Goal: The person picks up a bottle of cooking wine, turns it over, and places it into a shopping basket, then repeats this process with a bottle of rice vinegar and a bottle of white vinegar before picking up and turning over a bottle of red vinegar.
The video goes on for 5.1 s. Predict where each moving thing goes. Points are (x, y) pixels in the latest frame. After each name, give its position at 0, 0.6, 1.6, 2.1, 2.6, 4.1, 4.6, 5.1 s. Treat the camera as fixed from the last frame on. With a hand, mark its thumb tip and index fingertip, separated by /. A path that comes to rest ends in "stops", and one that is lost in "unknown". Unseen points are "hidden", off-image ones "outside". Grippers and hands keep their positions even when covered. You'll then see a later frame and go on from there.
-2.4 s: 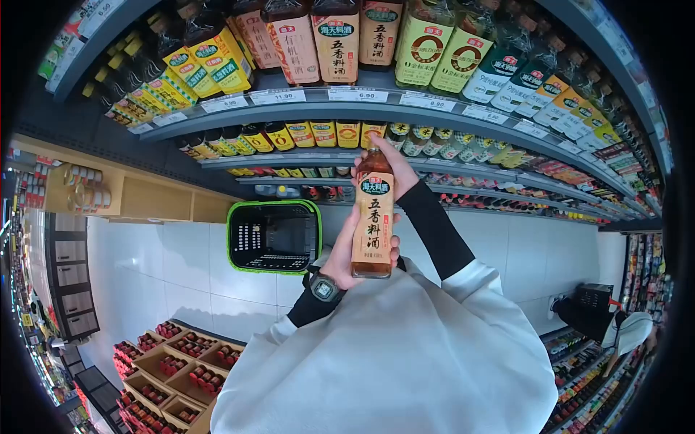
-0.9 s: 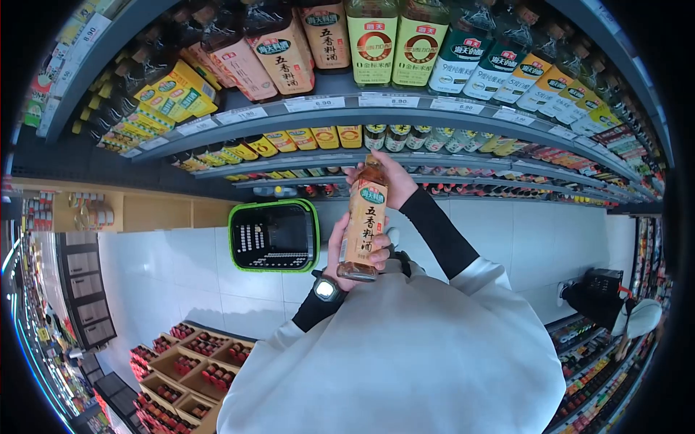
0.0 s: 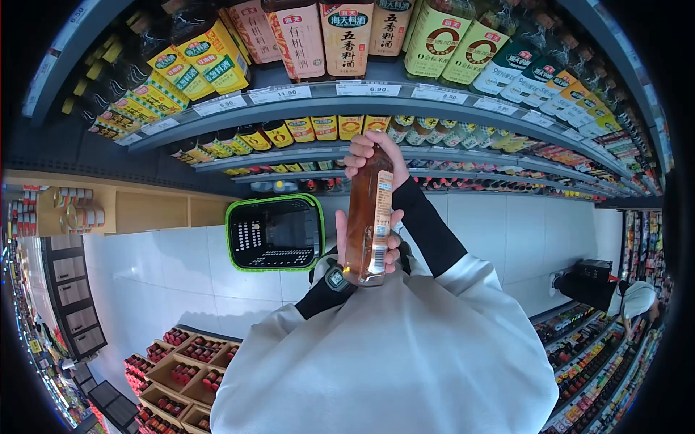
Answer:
tan-label five-spice cooking wine bottle: (369, 217) (368, 224) (340, 243) (327, 230) (306, 251) (275, 234) (279, 231) (284, 235)
left hand: (339, 210)/(403, 215) (346, 216)/(400, 230) (323, 248)/(345, 233) (347, 247)/(315, 233) (312, 282)/(305, 261) (294, 244)/(291, 244) (298, 239)/(298, 240) (295, 236)/(296, 236)
right hand: (373, 132)/(377, 146) (373, 145)/(379, 163) (305, 182)/(321, 188) (288, 202)/(297, 207) (266, 229)/(272, 225) (280, 237)/(287, 221) (281, 232)/(283, 218) (287, 234)/(289, 222)

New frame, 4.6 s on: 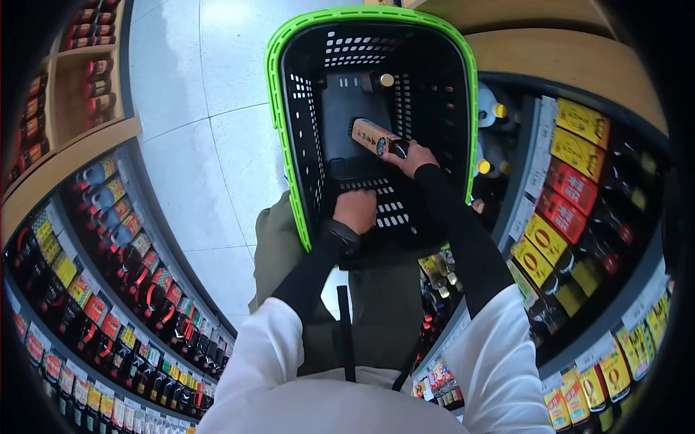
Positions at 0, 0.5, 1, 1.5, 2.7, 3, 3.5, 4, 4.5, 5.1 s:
tan-label five-spice cooking wine bottle: (379, 141) (357, 127) (353, 122) (355, 115) (355, 103) stops
pink-label cooking wine bottle: (378, 81) (378, 81) (378, 81) (378, 81) (380, 125) (360, 152) (355, 140) (350, 130) (351, 123) (352, 119)
left hand: (372, 207)/(368, 202) (381, 207)/(379, 203) (388, 212)/(386, 205) (384, 208)/(383, 204) (368, 141)/(369, 143) (379, 153)/(380, 152) (398, 159)/(400, 158) (398, 150)/(401, 150) (404, 161)/(405, 158) (409, 163)/(410, 162)
right hand: (384, 155)/(409, 150) (364, 141)/(382, 137) (390, 128)/(386, 116) (387, 118)/(384, 115) (386, 148)/(406, 138) (375, 165)/(378, 151) (369, 157)/(371, 137) (367, 141)/(365, 121) (371, 127)/(365, 110) (372, 123)/(371, 111)

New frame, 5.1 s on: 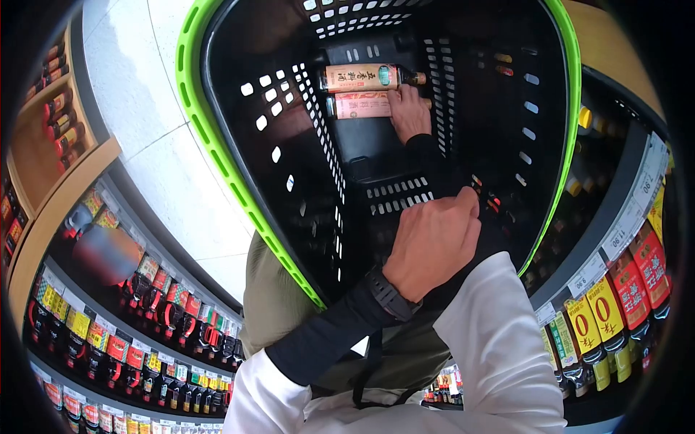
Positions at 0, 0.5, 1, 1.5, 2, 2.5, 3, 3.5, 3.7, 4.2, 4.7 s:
left hand: (467, 215)/(467, 213) (396, 389)/(400, 388) outside unknown
right hand: (397, 109)/(395, 93) (440, 332)/(439, 332) outside outside outside outside outside outside outside unknown

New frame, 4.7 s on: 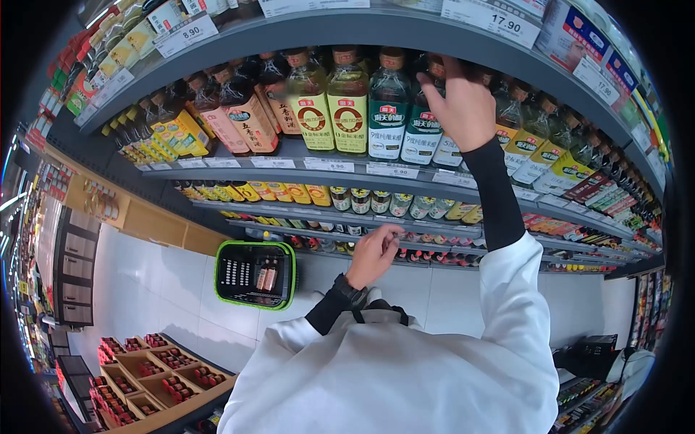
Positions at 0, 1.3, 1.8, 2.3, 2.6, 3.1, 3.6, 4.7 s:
clear rice vinegar bottle with green and white label: (426, 119) (417, 181) (418, 270) (388, 266) (375, 268) (357, 285) (345, 280) (348, 260)
left hand: (395, 242)/(399, 231) (413, 175)/(403, 146) (417, 288)/(424, 259) (390, 300)/(408, 282) (371, 300)/(392, 286) (341, 317)/(368, 302) (327, 324)/(355, 300) (341, 301)/(343, 282)
right hand: (424, 77)/(438, 54) (407, 166)/(420, 176) (434, 246)/(446, 259) (400, 196)/(386, 210) (384, 200)/(364, 206) (351, 215)/(336, 224) (337, 211)/(320, 218) (344, 203)/(339, 216)

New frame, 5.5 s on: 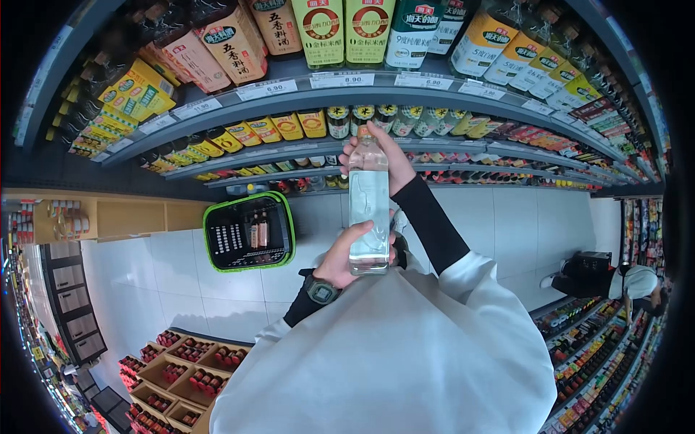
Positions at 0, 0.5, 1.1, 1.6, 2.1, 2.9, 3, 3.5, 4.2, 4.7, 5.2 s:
clear rice vinegar bottle with green and white label: (368, 204) (366, 210) (363, 223) (365, 226) (368, 231) (365, 225) (368, 224) (366, 220) (369, 217) (369, 217) (383, 207)
left hand: (366, 221)/(390, 216) (350, 212)/(387, 220) (354, 211)/(386, 223) (353, 212)/(384, 225) (355, 217)/(384, 231) (358, 217)/(386, 225) (360, 221)/(388, 225) (359, 212)/(384, 218) (361, 203)/(388, 209) (362, 212)/(388, 218) (379, 254)/(403, 223)
right hand: (372, 122)/(357, 142) (370, 131)/(356, 151) (363, 163)/(349, 178) (358, 166)/(346, 182) (358, 170)/(345, 186) (360, 154)/(348, 171) (358, 158)/(346, 176) (359, 155)/(344, 173) (365, 155)/(351, 171) (366, 154)/(352, 171) (404, 119)/(380, 150)

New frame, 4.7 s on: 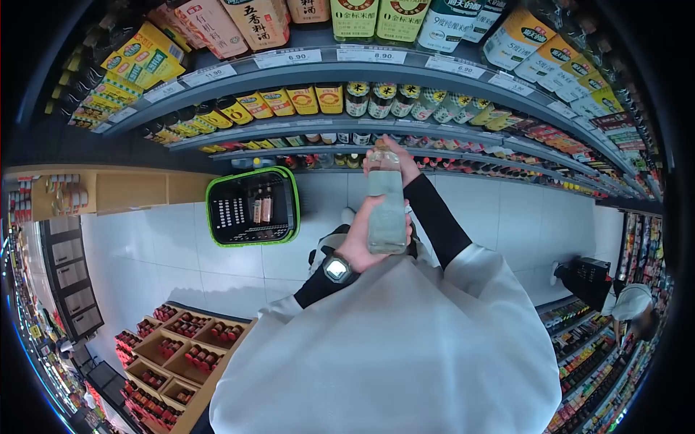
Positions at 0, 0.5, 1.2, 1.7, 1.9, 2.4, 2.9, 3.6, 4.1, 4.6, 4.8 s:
clear rice vinegar bottle with green and white label: (386, 201) (410, 192) (412, 194) (400, 192) (389, 190) (392, 194) (386, 183) (355, 191) (349, 182) (354, 210) (333, 208)
left hand: (381, 195)/(407, 203) (401, 242)/(425, 210) (371, 216)/(434, 213) (392, 235)/(405, 214) (384, 230)/(401, 201) (388, 242)/(407, 198) (389, 233)/(403, 190) (369, 239)/(373, 205) (369, 219)/(354, 193) (336, 234)/(359, 208) (303, 260)/(312, 223)
right hand: (385, 134)/(370, 151) (440, 103)/(412, 132) (438, 104)/(445, 130) (414, 109)/(406, 131) (382, 117)/(381, 128) (383, 121)/(390, 136) (378, 91)/(358, 116) (329, 123)/(330, 151) (326, 127)/(337, 150) (320, 144)/(341, 150) (310, 136)/(327, 144)

